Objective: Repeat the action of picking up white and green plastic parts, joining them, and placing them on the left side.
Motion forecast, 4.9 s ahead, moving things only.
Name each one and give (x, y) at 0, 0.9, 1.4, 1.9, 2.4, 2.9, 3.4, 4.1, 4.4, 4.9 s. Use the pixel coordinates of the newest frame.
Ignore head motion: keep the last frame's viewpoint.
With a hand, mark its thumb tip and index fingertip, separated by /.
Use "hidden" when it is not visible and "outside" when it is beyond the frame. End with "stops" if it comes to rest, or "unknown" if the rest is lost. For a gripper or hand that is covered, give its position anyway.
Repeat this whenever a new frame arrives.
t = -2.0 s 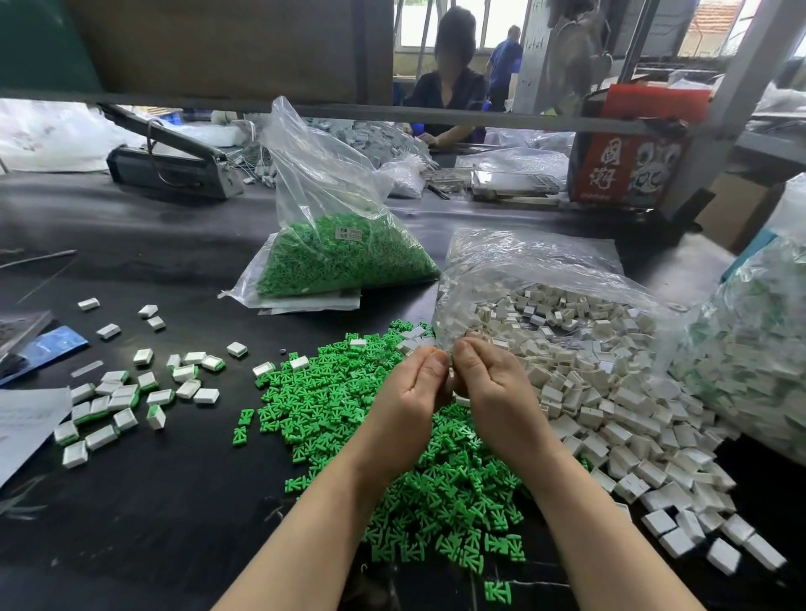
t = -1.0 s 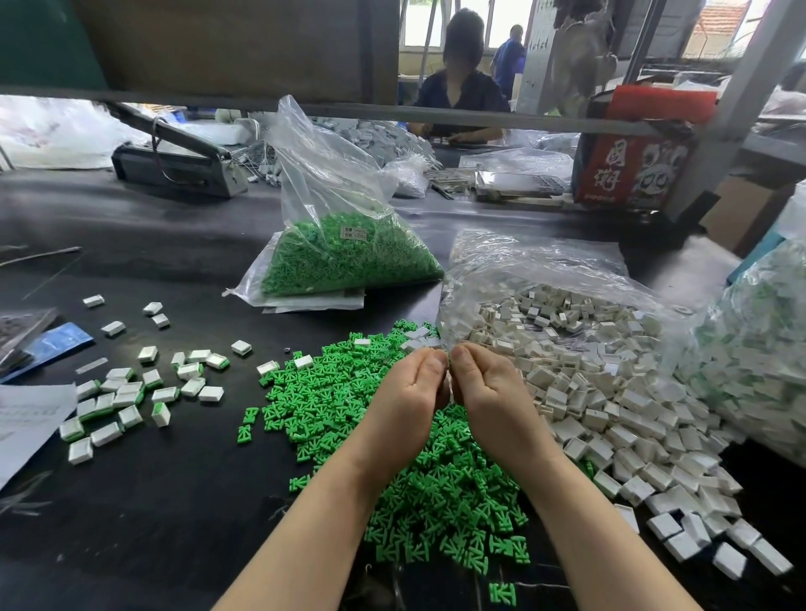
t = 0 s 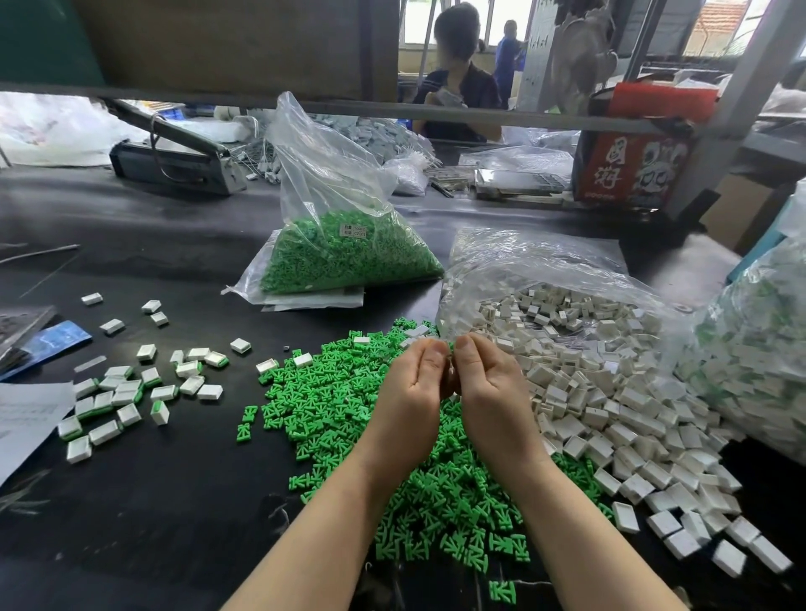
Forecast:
small white plastic housing: (446, 353) (440, 338) (444, 336) (444, 334) (446, 334) (441, 331) (439, 328) (430, 332) stops
green plastic clip: (453, 341) (444, 331) (445, 329) (445, 326) (446, 326) (445, 326) (443, 332) (432, 339) stops
left hand: (449, 339)/(469, 360) (432, 331)/(451, 362) (432, 331)/(459, 347) (437, 324)/(459, 346) (443, 327)/(457, 349) (443, 328)/(466, 342) (437, 338)/(441, 324) (432, 343)/(428, 317) (434, 346)/(440, 330) (435, 344)/(437, 325)
right hand: (455, 337)/(446, 375) (447, 349)/(448, 346) (449, 341)/(450, 332) (449, 339)/(452, 334) (451, 338)/(450, 329) (442, 346)/(449, 328) (443, 346)/(445, 332) (439, 344)/(431, 328) (442, 343)/(435, 330) (439, 348)/(426, 329)

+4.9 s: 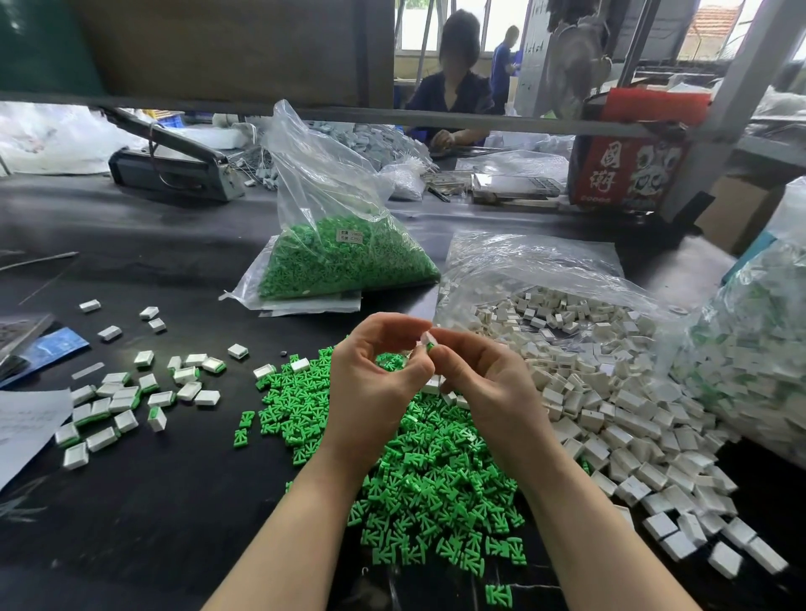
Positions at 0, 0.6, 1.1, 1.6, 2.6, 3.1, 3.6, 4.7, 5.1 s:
small white plastic housing: (426, 340) (432, 344) (437, 348) (437, 349) hidden hidden (447, 343) (247, 365) (190, 371)
green plastic clip: (429, 346) (435, 345) (440, 344) (439, 345) hidden hidden (454, 337) hidden hidden
left hand: (430, 348)/(432, 329) (431, 362)/(447, 336) (436, 357)/(447, 333) (436, 357)/(447, 337) (443, 362)/(440, 350) (446, 359)/(440, 349) (439, 345)/(429, 333) (207, 354)/(207, 336) (361, 346)/(369, 346)
right hand: (433, 352)/(421, 333) (429, 354)/(412, 367) (440, 354)/(429, 354) (436, 350)/(414, 373) (442, 346)/(436, 386) (444, 345)/(438, 388) (457, 339)/(430, 380) (446, 378)/(452, 374) (437, 384)/(449, 376)

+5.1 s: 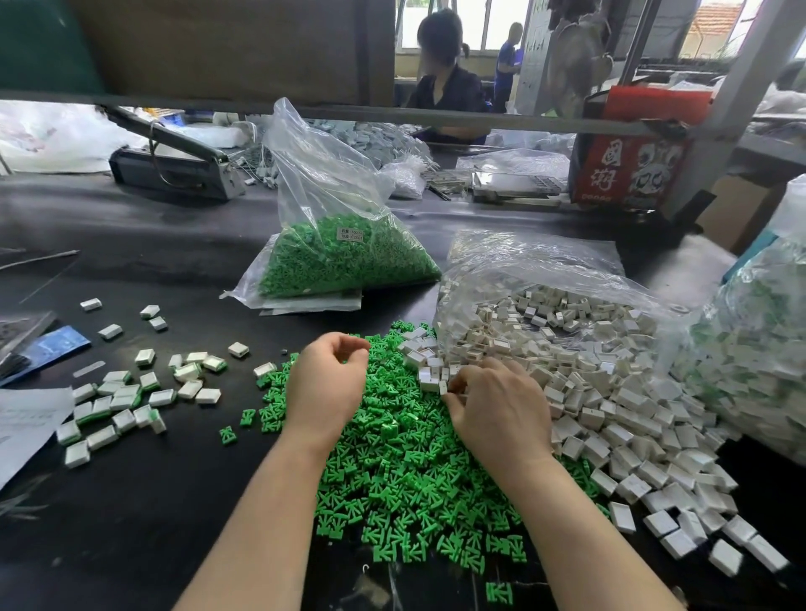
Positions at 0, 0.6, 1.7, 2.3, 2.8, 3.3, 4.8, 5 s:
small white plastic housing: hidden hidden hidden hidden (438, 340) (407, 328) (422, 333) (426, 327)
green plastic clip: hidden hidden hidden hidden hidden hidden (443, 338) (457, 330)
pile of green plastic clips: (409, 450) (411, 450) (430, 470) stops
left hand: (362, 344)/(370, 344) (348, 362)/(297, 354) (398, 363)/(408, 355) (416, 372)/(428, 369) (445, 355)/(440, 337) (418, 332)/(411, 326) (433, 338)/(424, 332) (427, 335)/(426, 323)
right hand: (438, 383)/(450, 374) (447, 384)/(466, 392) (450, 375)/(445, 370) (464, 373)/(466, 378) (447, 351)/(446, 341) (413, 410)/(411, 396) (449, 342)/(445, 336) (466, 335)/(456, 331)

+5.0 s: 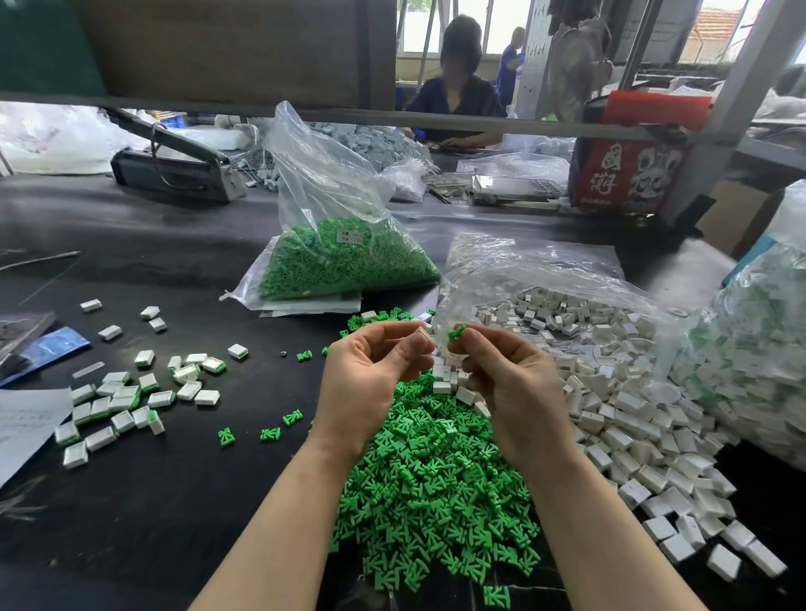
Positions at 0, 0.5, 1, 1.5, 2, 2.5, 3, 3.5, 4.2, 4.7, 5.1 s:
small white plastic housing: (424, 330) (435, 338) (436, 341) (436, 344) (436, 347) (433, 350) (437, 354) (440, 358) (443, 364) stops
green plastic clip: (456, 333) (447, 336) (445, 339) (443, 343) (443, 346) (440, 350) (444, 351) (442, 357) (444, 357) (452, 352) (458, 347)
left hand: (426, 337)/(425, 326) (436, 345)/(439, 331) (440, 347)/(441, 332) (437, 349)/(443, 337) (436, 353)/(442, 340) (434, 355)/(440, 342) (428, 344)/(440, 356) (438, 348)/(451, 374) (441, 343)/(452, 376) (429, 343)/(453, 360) (431, 345)/(455, 369)
right hand: (464, 337)/(454, 334) (456, 337)/(451, 336) (454, 339)/(450, 342) (447, 345)/(443, 350) (446, 348)/(444, 352) (441, 353)/(443, 356) (448, 350)/(447, 376) (448, 352)/(448, 385) (449, 349)/(445, 384) (447, 347)/(439, 379) (444, 350)/(443, 387)

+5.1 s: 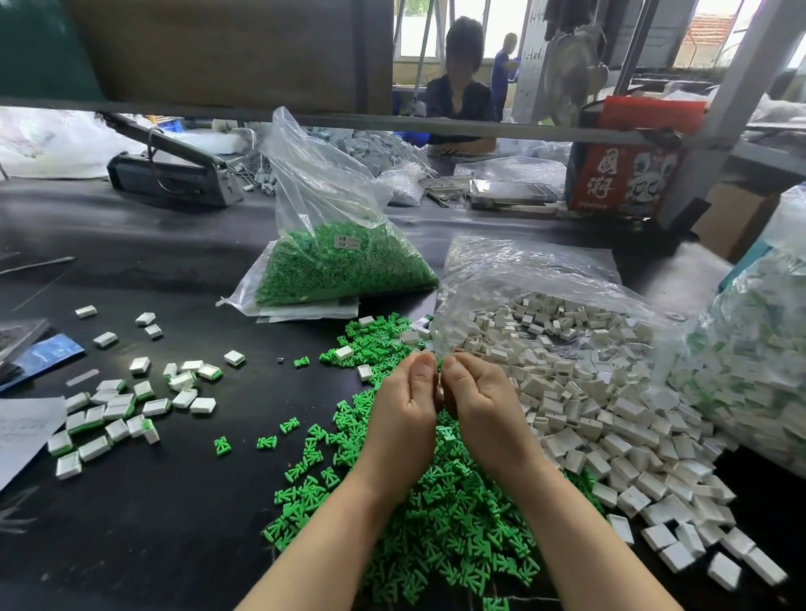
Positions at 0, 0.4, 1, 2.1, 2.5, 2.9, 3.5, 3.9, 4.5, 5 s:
small white plastic housing: (440, 372) (432, 362) hidden hidden hidden (429, 347) (423, 347) (424, 348) (422, 352) (428, 357)
green plastic clip: (457, 354) (463, 349) (444, 355) (436, 350) (441, 345) (436, 351) (428, 355) (430, 354) (426, 358) hidden
left hand: (429, 352)/(454, 376) (417, 345)/(433, 385) (440, 349)/(457, 381) (419, 350)/(447, 350) (430, 337)/(442, 358) (423, 349)/(429, 336) (424, 357)/(426, 333) (426, 356)/(426, 329) (427, 359)/(422, 333) (432, 369)/(417, 354)
right hand: (442, 357)/(441, 394) (470, 348)/(466, 391) (452, 352)/(442, 390) (424, 363)/(438, 379) (432, 359)/(440, 352) (430, 361)/(438, 350) (424, 365)/(430, 352) (433, 363)/(435, 346) (431, 370)/(428, 347) (435, 363)/(414, 342)

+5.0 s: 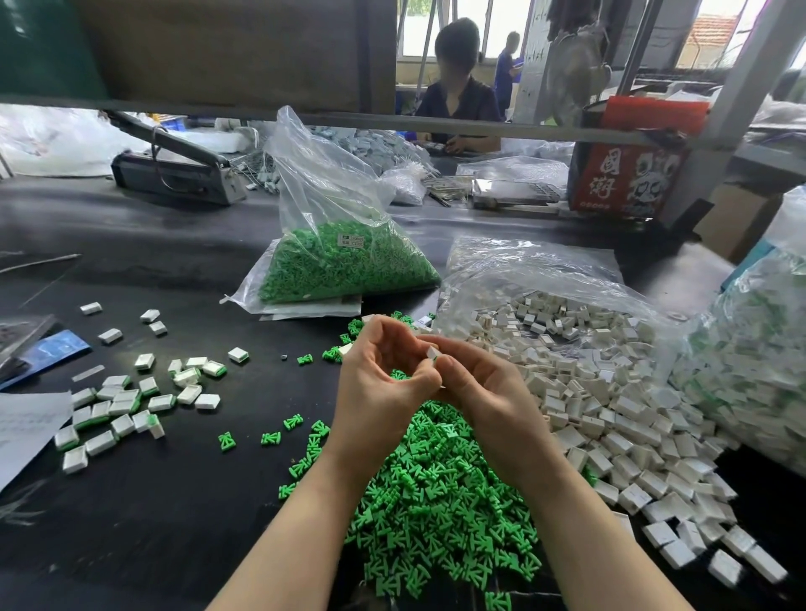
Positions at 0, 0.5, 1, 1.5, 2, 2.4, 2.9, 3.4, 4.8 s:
small white plastic housing: (432, 354) (434, 356) (435, 357) (432, 356) (437, 345) (329, 325) (182, 386) stops
green plastic clip: hidden hidden hidden (438, 356) (445, 339) (331, 315) hidden hidden hidden
left hand: (435, 366)/(420, 351) (443, 371)/(414, 364) (441, 372)/(412, 367) (431, 358)/(420, 350) (437, 343)/(433, 336) (331, 327)/(335, 326) (254, 342)/(255, 334) (386, 377)/(368, 359) (440, 404)/(441, 384)
right hand: (438, 360)/(418, 340) (438, 361)/(418, 341) (438, 362)/(417, 343) (442, 352)/(420, 338) (440, 361)/(418, 346) (458, 362)/(443, 354) (457, 376)/(448, 374) (411, 420)/(424, 389) (495, 377)/(479, 376)

